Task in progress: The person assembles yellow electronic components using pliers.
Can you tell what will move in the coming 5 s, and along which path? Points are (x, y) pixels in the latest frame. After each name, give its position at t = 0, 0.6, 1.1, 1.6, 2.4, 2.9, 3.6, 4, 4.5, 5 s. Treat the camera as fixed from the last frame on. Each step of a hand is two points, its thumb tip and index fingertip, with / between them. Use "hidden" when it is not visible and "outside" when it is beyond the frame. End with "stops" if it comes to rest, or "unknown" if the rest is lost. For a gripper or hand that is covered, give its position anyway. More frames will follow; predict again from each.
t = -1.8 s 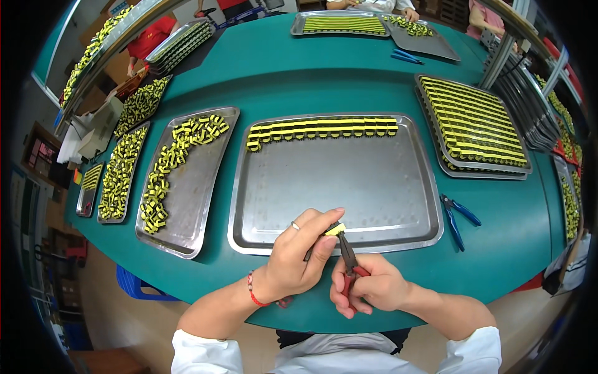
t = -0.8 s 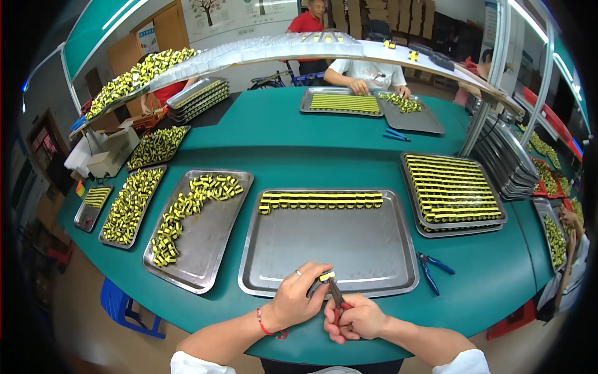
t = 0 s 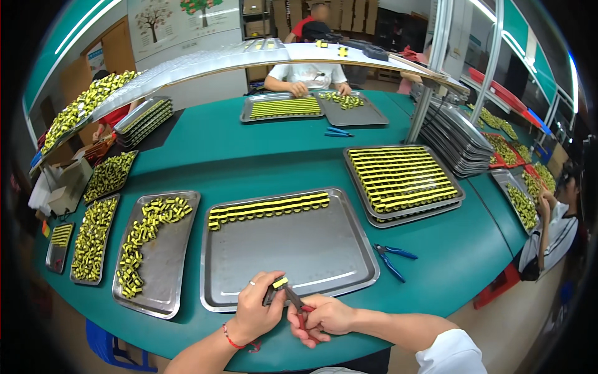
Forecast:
red-handled needle-nose pliers: (298, 305) (303, 310) (306, 309) (308, 309) (303, 306) (303, 308) (304, 305) (302, 305) (310, 302) (304, 306)
small dark rectangular plate: (269, 295) (269, 291) (275, 301) (279, 302) (270, 295) (269, 294) (266, 290) (270, 293) (277, 291) (268, 294)

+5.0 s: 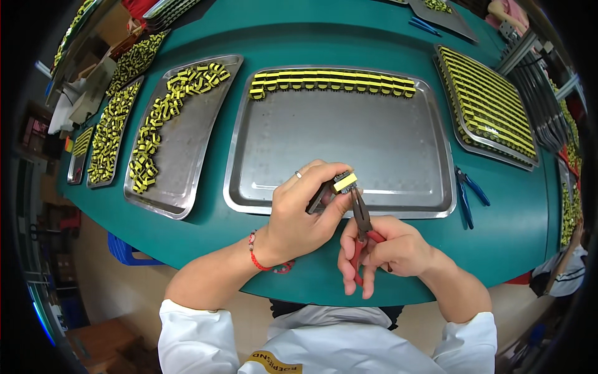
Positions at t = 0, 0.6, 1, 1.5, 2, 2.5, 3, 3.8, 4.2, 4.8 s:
red-handled needle-nose pliers: (363, 225) (368, 223) (388, 219) (389, 226) (386, 231) (381, 231) (395, 209) (391, 221) (382, 222) (394, 214)
small dark rectangular plate: (319, 197) (322, 202) (329, 208) (326, 203) (339, 201) (334, 204) (331, 206) (345, 213) (353, 217) hidden
yellow and black electronic component: (345, 182) (347, 185) (352, 197) (349, 212) (347, 217) (349, 216) (336, 200) (350, 221) hidden hidden
left hand: (345, 191)/(346, 170) (340, 193)/(351, 171) (363, 206)/(360, 190) (297, 164)/(365, 162) (320, 190)/(374, 173) (334, 188)/(375, 177) (333, 168)/(363, 163) (355, 220)/(374, 169) (367, 233)/(377, 158) (365, 219)/(376, 172)
right hand: (373, 264)/(347, 255) (377, 259)/(357, 252) (358, 215)/(369, 185) (351, 228)/(357, 195) (345, 232)/(354, 203) (343, 229)/(353, 204) (364, 211)/(363, 186) (349, 236)/(355, 203) (355, 229)/(348, 204) (354, 223)/(364, 196)

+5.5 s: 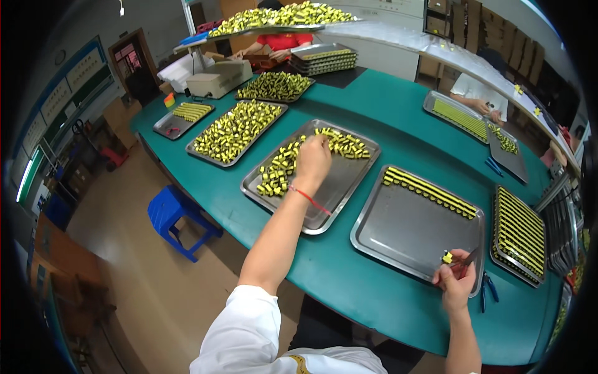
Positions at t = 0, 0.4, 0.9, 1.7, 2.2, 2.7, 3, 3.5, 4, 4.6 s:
red-handled needle-nose pliers: (465, 262) (429, 202) (431, 212) (434, 230) (436, 268) (427, 282) (429, 278) (423, 282) (420, 284) (418, 283)
small dark rectangular plate: hidden hidden hidden hidden (410, 237) (406, 251) (412, 245) (413, 259) (411, 252) (407, 262)
yellow and black electronic component: (448, 257) (417, 200) (396, 184) stops
yellow and black electronic component: hidden hidden hidden (320, 140) (426, 236) (422, 252) (426, 247) (423, 250) (427, 254) (423, 256)
left hand: (326, 140)/(326, 140) (291, 156)/(289, 153) (298, 158)/(295, 156) (331, 143)/(328, 143) (430, 244)/(431, 230) (423, 261)/(427, 241) (425, 253)/(430, 239) (418, 245)/(431, 247) (424, 249)/(432, 249) (411, 258)/(432, 245)
right hand: (445, 263)/(451, 252) (420, 209)/(423, 200) (396, 187)/(402, 186) (421, 236)/(421, 231) (426, 297)/(427, 278) (424, 310)/(418, 294) (428, 309)/(421, 291) (423, 309)/(412, 294) (418, 310)/(411, 294) (414, 305)/(410, 293)

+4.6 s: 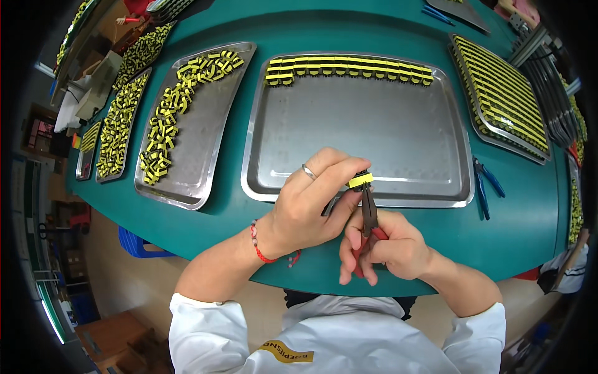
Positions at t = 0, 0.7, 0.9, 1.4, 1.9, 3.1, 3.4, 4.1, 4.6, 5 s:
red-handled needle-nose pliers: (370, 223) (376, 218) (374, 219) (371, 217) (375, 221) (391, 221) (386, 221) (401, 196) (391, 215) (392, 206)
small dark rectangular plate: (334, 201) (329, 191) (328, 192) (331, 192) (333, 196) (342, 197) (342, 200) (328, 178) (338, 209) (360, 207)
yellow and black electronic component: (360, 180) (355, 174) (354, 175) (354, 176) (358, 181) (352, 207) (349, 210) (333, 185) (347, 215) (351, 213)
left hand: (344, 186)/(367, 162) (347, 182)/(358, 162) (346, 183)/(359, 162) (349, 184)/(360, 166) (353, 189)/(361, 166) (315, 180)/(378, 168) (319, 182)/(379, 174) (355, 183)/(358, 148) (358, 211)/(356, 145) (375, 226)/(381, 149)
right hand: (376, 257)/(360, 245) (389, 259)/(365, 245) (386, 259)/(363, 245) (381, 259)/(359, 241) (386, 262)/(362, 248) (353, 224)/(360, 195) (351, 226)/(357, 200) (371, 202)/(371, 181) (354, 239)/(355, 204) (364, 220)/(359, 195)

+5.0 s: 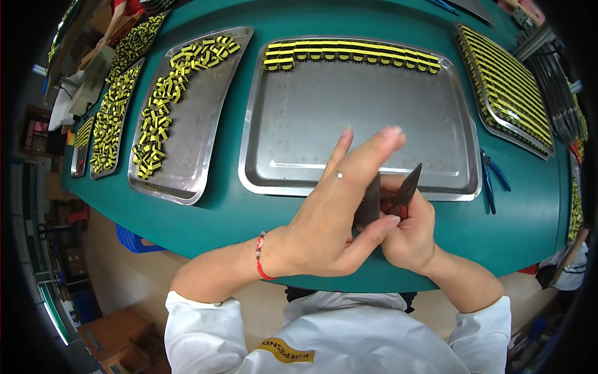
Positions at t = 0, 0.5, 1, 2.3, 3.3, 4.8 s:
red-handled needle-nose pliers: (401, 199) (401, 209) (417, 233) (408, 197) (380, 219) (376, 211)
small dark rectangular plate: (370, 201) (350, 189) (331, 177) (324, 156) (335, 192) (328, 188)
yellow and black electronic component: (358, 207) (363, 205) (376, 210) (349, 147) (362, 173) (358, 165)
left hand: (384, 221)/(394, 139) (379, 219)/(395, 156) (362, 165)/(378, 157) (364, 166)/(365, 135) (357, 180)/(374, 156) (364, 173)/(365, 152)
right hand: (370, 214)/(366, 187) (361, 218)/(365, 191) (366, 226)/(390, 202) (399, 220)/(391, 194) (386, 257)/(368, 245) (390, 255)/(364, 241)

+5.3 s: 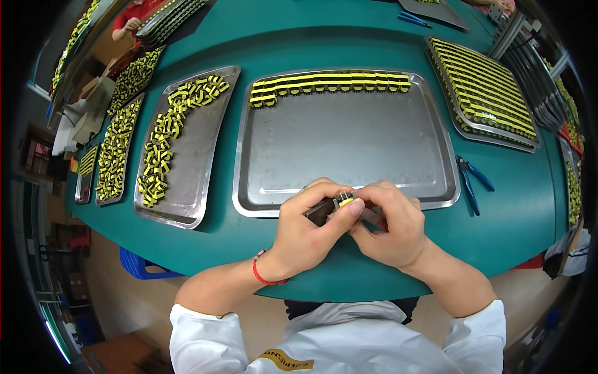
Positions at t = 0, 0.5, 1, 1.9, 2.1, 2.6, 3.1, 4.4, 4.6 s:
red-handled needle-nose pliers: (376, 219) (380, 222) (374, 231) (381, 224) (377, 224) (379, 224) (417, 192) (414, 186) (354, 157)
yellow and black electronic component: (345, 200) (340, 215) (336, 221) (342, 223) (350, 216) (369, 198) (388, 179) (377, 182) (317, 164)
left hand: (351, 200)/(354, 193) (284, 179)/(356, 164) (306, 197)/(363, 173) (347, 225)/(358, 167) (355, 231)/(369, 169) (355, 220)/(363, 171) (343, 223)/(355, 211) (185, 128)/(187, 117) (185, 129)/(181, 119)
right hand: (346, 214)/(359, 192) (338, 232)/(345, 201) (333, 237)/(343, 211) (342, 237)/(340, 210) (346, 229)/(343, 205) (347, 225)/(347, 208) (384, 190)/(389, 169) (375, 194)/(378, 172) (326, 175)/(327, 152)

